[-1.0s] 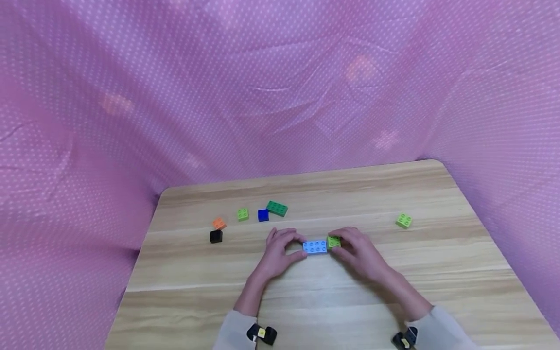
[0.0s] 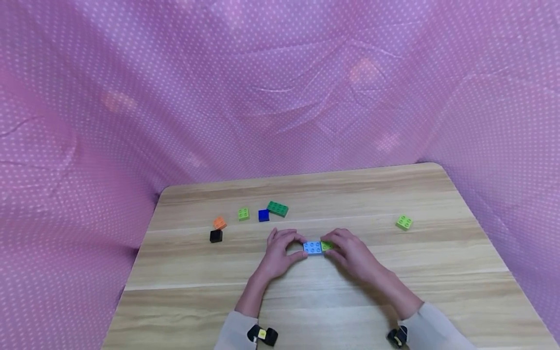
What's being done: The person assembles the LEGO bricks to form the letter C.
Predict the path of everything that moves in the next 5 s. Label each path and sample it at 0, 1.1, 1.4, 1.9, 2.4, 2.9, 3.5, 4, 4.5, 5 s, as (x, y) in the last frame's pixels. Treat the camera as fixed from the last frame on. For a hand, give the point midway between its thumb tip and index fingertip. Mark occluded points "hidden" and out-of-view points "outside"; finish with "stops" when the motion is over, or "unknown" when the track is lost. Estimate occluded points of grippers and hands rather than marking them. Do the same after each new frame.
black 2x2 brick: (216, 236) (216, 236) (216, 236) (218, 238) (252, 237) (297, 246) (303, 249) (304, 249) (299, 243) (299, 243)
left hand: (303, 247) (265, 237) (218, 234) (213, 238) (248, 239) (295, 246) (302, 249) (303, 248) (269, 231) (213, 212)

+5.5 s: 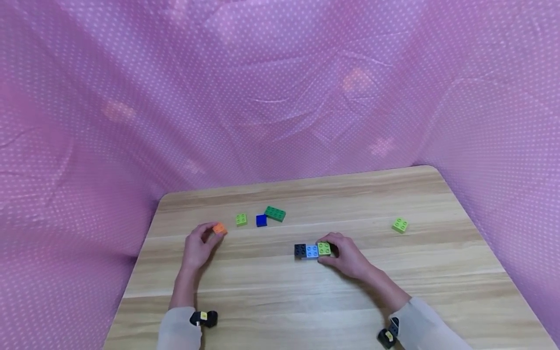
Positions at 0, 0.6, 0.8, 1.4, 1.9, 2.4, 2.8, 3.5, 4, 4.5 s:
orange 2x2 brick: (220, 229) (281, 242) (295, 247) (301, 251) stops
lime green 2x2 brick: (242, 220) (242, 220) (242, 220) (242, 220) (242, 220) (242, 220) (242, 220) (242, 221) (242, 224) (260, 229)
left hand: (218, 228) (279, 242) (292, 246) (299, 250) (300, 250) (298, 250) (256, 230) (237, 220) (237, 223) (256, 229)

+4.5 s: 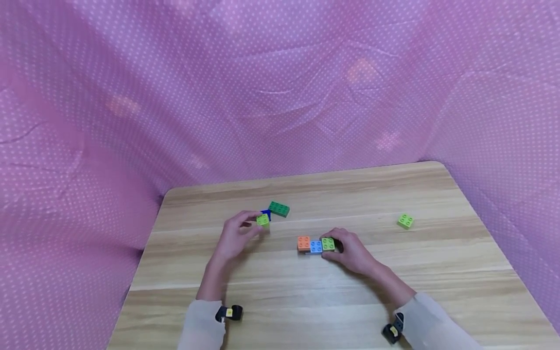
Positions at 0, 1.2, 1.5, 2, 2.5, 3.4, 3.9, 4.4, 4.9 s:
lime green 2x2 brick: (263, 221) (303, 237) (303, 237) (304, 238) (303, 243) stops
dark blue 2x2 brick: (267, 214) (267, 214) (267, 214) (267, 214) (267, 214) (265, 215) (285, 227) (303, 237) (304, 238)
left hand: (259, 221) (300, 239) (300, 241) (301, 242) (283, 224) (262, 214) (283, 226) (302, 237) (303, 239)

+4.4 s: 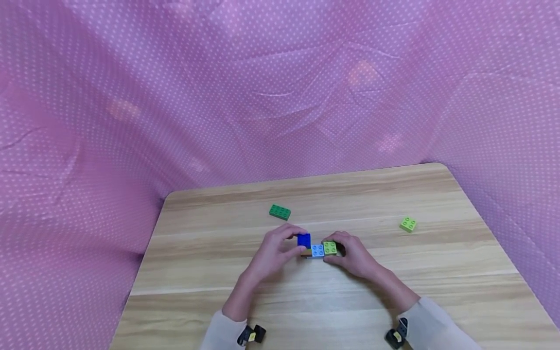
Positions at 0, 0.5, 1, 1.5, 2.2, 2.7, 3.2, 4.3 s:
dark green 2x4 brick: (280, 212) (280, 212) (280, 212) (280, 212) (280, 212) (280, 211) (288, 214) (316, 235)
left hand: (303, 240) (304, 242) (306, 242) (305, 242) (277, 217) (274, 210) (280, 216) (308, 237)

